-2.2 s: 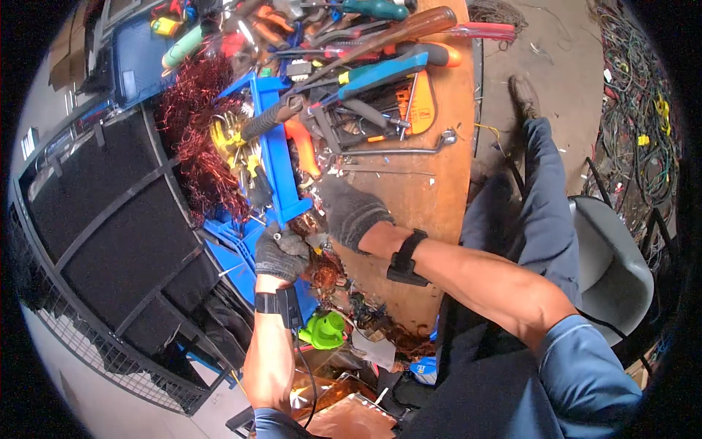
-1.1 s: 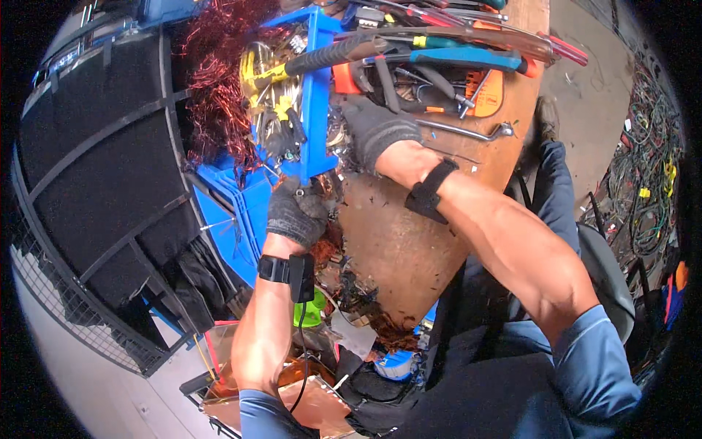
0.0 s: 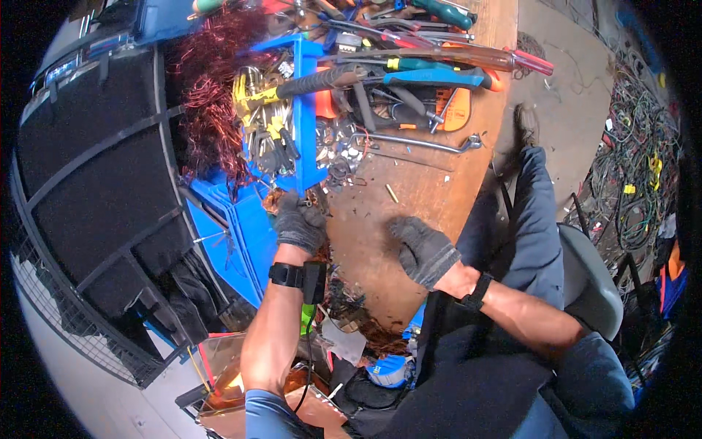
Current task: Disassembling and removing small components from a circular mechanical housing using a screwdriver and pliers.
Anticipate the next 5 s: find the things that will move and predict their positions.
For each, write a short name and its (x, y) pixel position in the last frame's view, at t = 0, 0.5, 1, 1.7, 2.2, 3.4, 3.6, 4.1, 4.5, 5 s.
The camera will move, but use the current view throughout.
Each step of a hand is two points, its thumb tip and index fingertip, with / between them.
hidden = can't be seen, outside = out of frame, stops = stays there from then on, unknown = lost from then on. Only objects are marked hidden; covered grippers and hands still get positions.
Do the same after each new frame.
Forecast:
long thin metal rod: hidden (375, 241) (381, 221) (376, 193) stops
steel screwdriver bit: hidden hidden hidden (382, 220) (392, 227) (420, 233) (417, 238) (420, 235) (421, 235) (412, 246)
small dark metal component: hidden (435, 230) (453, 233) (463, 235) (447, 226) (425, 229) (426, 229) (427, 224) (422, 229) (413, 232)
left hand: (294, 192)/(301, 198) (377, 227)/(377, 236) (387, 211)/(388, 220) (366, 226)/(376, 210) (392, 236)/(389, 225) (413, 255)/(408, 244) (415, 256)/(409, 244) (415, 255)/(411, 246) (415, 256)/(413, 247) (411, 266)/(411, 258)
right hand: (405, 248)/(396, 228) (436, 235)/(433, 223) (451, 242)/(446, 223) (461, 242)/(456, 227) (448, 228)/(446, 226) (430, 225)/(424, 232) (431, 225)/(427, 234) (428, 225)/(427, 233) (428, 226)/(423, 234) (414, 236)/(418, 239)

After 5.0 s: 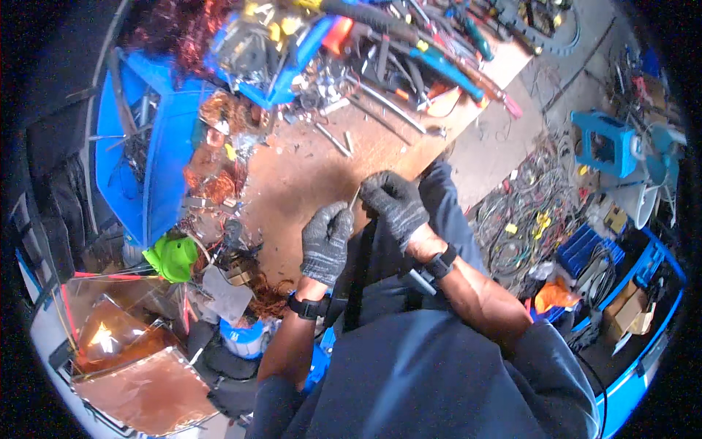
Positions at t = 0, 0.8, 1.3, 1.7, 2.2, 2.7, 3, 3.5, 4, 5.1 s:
steel screwdriver bit: (355, 198) (349, 180) (338, 174) (337, 170) (337, 169) (336, 168) (335, 167) (336, 163) (332, 163) (315, 164)
left hand: (348, 217)/(345, 210) (348, 206)/(349, 197) (333, 194)/(334, 186) (335, 191)/(333, 183) (334, 193)/(334, 186) (335, 191)/(334, 183) (333, 190)/(333, 181) (333, 185)/(332, 179) (331, 186)/(331, 178) (313, 188)/(313, 181)
right hand: (367, 187)/(365, 192) (359, 168)/(362, 175) (349, 159)/(355, 172) (346, 160)/(350, 168) (344, 157)/(350, 168) (344, 158)/(350, 167) (344, 157)/(350, 167) (349, 148)/(351, 162) (343, 152)/(348, 163) (319, 141)/(325, 160)

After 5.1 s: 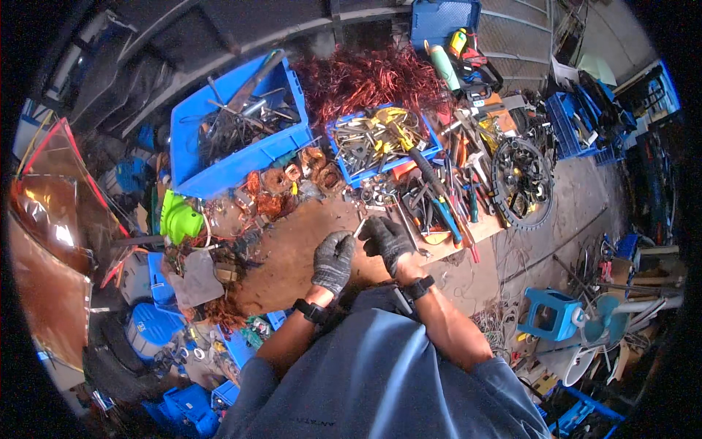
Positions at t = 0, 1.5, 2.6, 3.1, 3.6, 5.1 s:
steel screwdriver bit: (360, 228) (363, 232) (356, 227) (356, 229) (364, 234) (354, 212)
left hand: (351, 240)/(350, 237) (354, 242)/(355, 239) (349, 238)/(349, 236) (352, 243)/(356, 245) (356, 253)/(355, 242) (346, 220)/(346, 227)
right hand: (372, 217)/(364, 230) (371, 226)/(370, 236) (382, 215)/(377, 221) (376, 226)/(370, 223) (380, 222)/(376, 227) (400, 231)/(395, 232)

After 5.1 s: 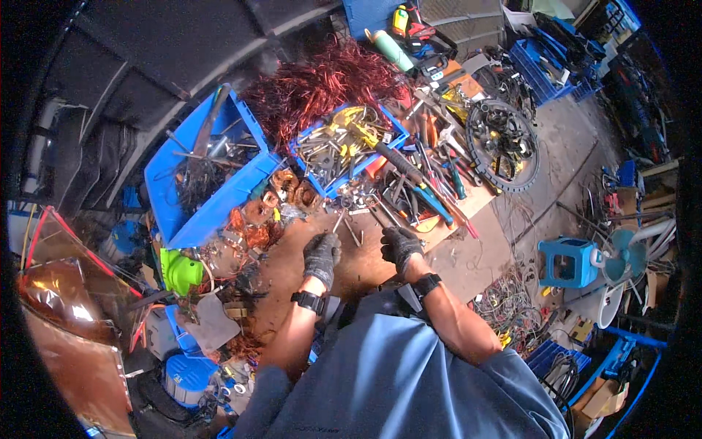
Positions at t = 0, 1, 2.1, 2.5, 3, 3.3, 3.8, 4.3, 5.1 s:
steel screwdriver bit: (338, 223) (330, 164) hidden hidden hidden hidden hidden hidden hidden
left hand: (332, 233)/(334, 239) (324, 169)/(331, 173) (325, 175)/(328, 183) (356, 175)/(361, 180) (302, 179)/(297, 179) (307, 178)/(303, 177) (313, 176)/(308, 176) (322, 187)/(321, 193) (346, 221)/(350, 213)
right hand: (388, 229)/(384, 231) (399, 233)/(397, 235) (402, 236)/(399, 238) (403, 238)/(401, 238) (403, 237)/(402, 239) (404, 239)/(404, 240) (405, 239)/(405, 240) (403, 238)/(403, 242) (392, 229)/(388, 229)

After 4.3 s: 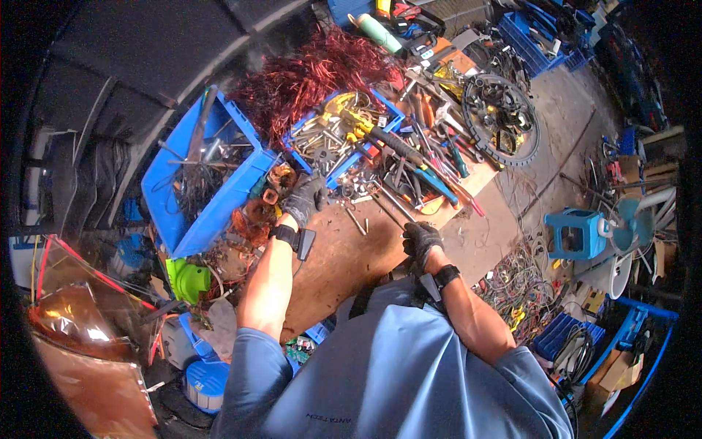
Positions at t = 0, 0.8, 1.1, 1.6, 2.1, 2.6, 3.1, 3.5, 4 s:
slim steel screwdriver bit: hidden (363, 199) (371, 221) (376, 222) (362, 227) (384, 244) hidden hidden hidden
left hand: (321, 178)/(321, 184) (348, 211)/(351, 203) (363, 227)/(367, 220) (365, 229)/(370, 229) (370, 235)/(370, 238) (379, 246)/(379, 249) (347, 263)/(346, 265) (366, 300)/(364, 293) (369, 286)/(366, 277)
right hand: (408, 222)/(408, 226) (397, 214)/(392, 215) (385, 217)/(383, 222) (393, 215)/(390, 225) (389, 225)/(387, 230) (400, 234)/(397, 240) (459, 167)/(452, 174) (463, 129)/(459, 136) (468, 148)/(467, 152)

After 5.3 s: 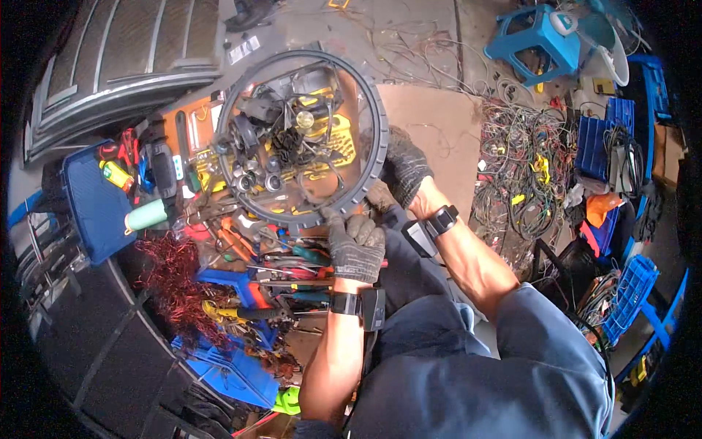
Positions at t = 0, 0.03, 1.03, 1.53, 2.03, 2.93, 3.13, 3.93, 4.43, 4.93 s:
slim steel screwdriver bit: hidden hidden hidden hidden hidden hidden hidden (334, 333) (326, 355) (318, 367)
left hand: (322, 210)/(347, 222) (321, 211)/(347, 222) (309, 221)/(333, 231) (310, 220)/(336, 227) (313, 218)/(347, 218) (334, 204)/(351, 210) (347, 216)/(357, 218) (341, 340)/(338, 330) (333, 360)/(331, 352) (323, 373)/(319, 366)
right hand: (375, 153)/(372, 145) (375, 153)/(372, 144) (351, 139)/(350, 125) (337, 132)/(336, 121) (384, 138)/(384, 127) (409, 201)/(409, 193) (418, 210)/(418, 203) (435, 255)/(437, 252) (457, 276)/(457, 270) (457, 262)/(458, 261)

